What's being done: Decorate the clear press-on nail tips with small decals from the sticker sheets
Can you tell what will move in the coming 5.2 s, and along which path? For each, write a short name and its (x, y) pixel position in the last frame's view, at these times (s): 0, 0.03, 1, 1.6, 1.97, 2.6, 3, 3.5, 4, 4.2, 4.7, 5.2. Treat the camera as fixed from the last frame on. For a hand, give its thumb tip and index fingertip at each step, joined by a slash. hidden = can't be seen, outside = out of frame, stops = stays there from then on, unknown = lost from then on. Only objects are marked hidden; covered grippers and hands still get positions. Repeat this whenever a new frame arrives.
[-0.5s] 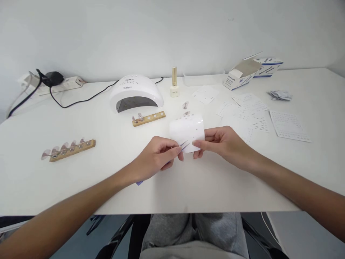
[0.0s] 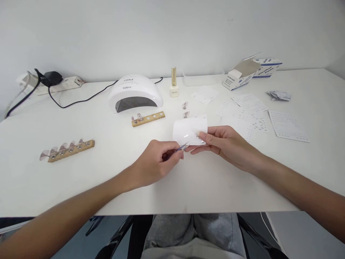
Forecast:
purple tweezers: (169, 154) (169, 155) (163, 148) (164, 148) (168, 152) (168, 154) (168, 154) (168, 154) (169, 155) (169, 155) (170, 155) (166, 147)
glossy white decal sheet: (190, 131) (190, 132) (194, 134) (208, 129) (210, 129) (207, 132) (207, 133) (206, 134) (205, 135) (205, 135) (205, 134) (211, 127)
left hand: (181, 153)/(181, 162) (181, 153)/(181, 162) (178, 138)/(170, 151) (176, 142)/(177, 151) (178, 147)/(169, 159) (178, 147)/(169, 159) (179, 147)/(170, 158) (180, 148)/(171, 158) (181, 148)/(172, 158) (181, 148)/(172, 158) (182, 150)/(175, 157) (180, 143)/(175, 156)
right hand: (200, 134)/(187, 134) (200, 133)/(187, 135) (196, 145)/(190, 146) (197, 138)/(190, 143) (198, 136)/(192, 143) (197, 138)/(188, 136) (197, 137)/(189, 127) (196, 138)/(189, 127) (196, 137)/(189, 129) (196, 137)/(190, 129) (196, 137)/(190, 131) (199, 132)/(194, 125)

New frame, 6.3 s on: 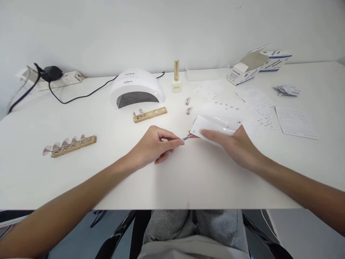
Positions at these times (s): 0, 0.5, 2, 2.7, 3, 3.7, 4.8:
purple tweezers: (168, 143) (169, 143) (169, 138) (166, 131) (166, 131) (170, 136) (170, 144)
glossy white decal sheet: (217, 122) (217, 123) hidden (225, 104) (213, 106) stops
clear pink nail tip on metal stand: hidden hidden (196, 120) (196, 120) (196, 120) (196, 126) (190, 134)
left hand: (183, 142)/(182, 147) (183, 142)/(183, 146) (178, 131)/(180, 136) (174, 126)/(176, 133) (174, 126)/(176, 133) (181, 133)/(180, 139) (181, 140)/(181, 145)

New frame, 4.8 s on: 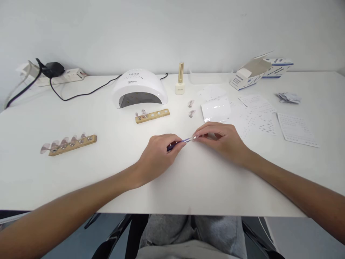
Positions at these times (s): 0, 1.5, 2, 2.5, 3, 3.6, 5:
purple tweezers: (172, 146) (171, 124) (156, 120) (161, 129) (161, 129) (161, 129) (159, 123)
clear pink nail tip on metal stand: (195, 137) (197, 137) (191, 146) (194, 145) (193, 144) (192, 146) (192, 160)
left hand: (184, 143)/(183, 148) (175, 124)/(182, 123) (173, 119)/(162, 115) (179, 132)/(177, 134) (178, 133)/(175, 136) (178, 134)/(175, 137) (175, 127)/(171, 128)
right hand: (197, 137)/(195, 140) (197, 141)/(196, 140) (193, 151)/(194, 149) (193, 149)/(199, 149) (193, 149)/(199, 148) (194, 148)/(197, 149) (193, 164)/(191, 163)

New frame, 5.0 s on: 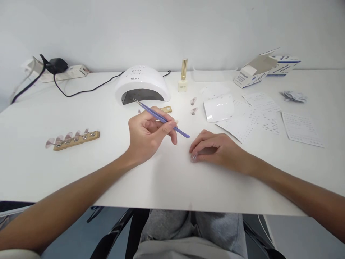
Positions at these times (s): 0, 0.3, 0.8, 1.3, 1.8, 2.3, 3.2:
purple tweezers: (162, 119) (164, 121) (166, 122) (171, 125) (170, 125) stops
glossy white decal sheet: (219, 108) (219, 108) (219, 108) (219, 107) (234, 94) (342, 73) outside
clear pink nail tip on metal stand: (194, 157) (197, 164) (202, 163) stops
right hand: (194, 161)/(192, 159) (195, 169)/(193, 166) (224, 135)/(214, 131) (230, 97)/(230, 107) (247, 89)/(243, 83) outside outside

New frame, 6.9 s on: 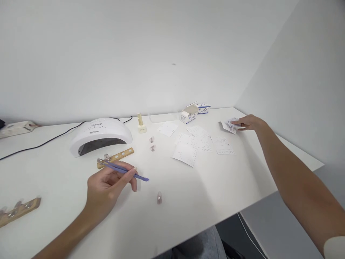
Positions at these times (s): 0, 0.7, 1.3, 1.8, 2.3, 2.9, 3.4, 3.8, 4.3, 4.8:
purple tweezers: (125, 171) (124, 171) (122, 171) (124, 173) (125, 172) (124, 170) (123, 167) (123, 168) (128, 171) (128, 178)
glossy white decal sheet: (229, 127) (221, 121) (217, 125) (215, 127) stops
bunch of small wipe packets: (234, 124) (221, 116) (218, 121) (216, 125) stops
white sheet with rows of tiny decals: (184, 153) (184, 153) (184, 153) (184, 153) (184, 153) (185, 154) (185, 155) (185, 156) (175, 158) (161, 161)
left hand: (135, 168)/(132, 172) (135, 169)/(131, 172) (135, 168)/(132, 172) (136, 170)/(133, 173) (136, 170)/(133, 173) (133, 167)/(130, 170) (130, 165)/(130, 152) (129, 163)/(127, 148) (133, 165)/(134, 151) (135, 164)/(140, 162)
right hand: (233, 116)/(234, 117) (217, 113)/(218, 112) (217, 117)/(219, 116) (216, 120)/(217, 121) (215, 111)/(213, 115) (174, 166)/(155, 163) (169, 181)/(164, 178) (186, 145)/(190, 144) unknown

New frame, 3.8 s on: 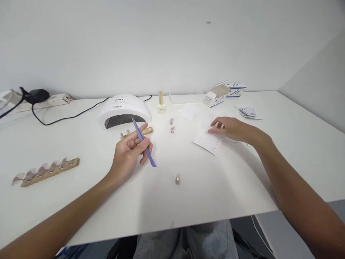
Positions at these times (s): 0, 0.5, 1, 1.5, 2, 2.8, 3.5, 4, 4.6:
purple tweezers: (144, 143) (148, 147) (148, 154) (149, 154) (148, 155) (148, 155) (151, 161) stops
white sheet with rows of tiny decals: (208, 141) (196, 142) (182, 142) (212, 131) (208, 132) stops
white sheet with sparse decals: (189, 112) (189, 112) (189, 112) (189, 112) (189, 110) (169, 144) (172, 150) stops
left hand: (150, 139)/(147, 124) (153, 142)/(154, 128) (155, 141)/(160, 140) (156, 141)/(160, 142) (155, 141)/(159, 141) (158, 145)/(159, 145) (162, 149)/(159, 153) stops

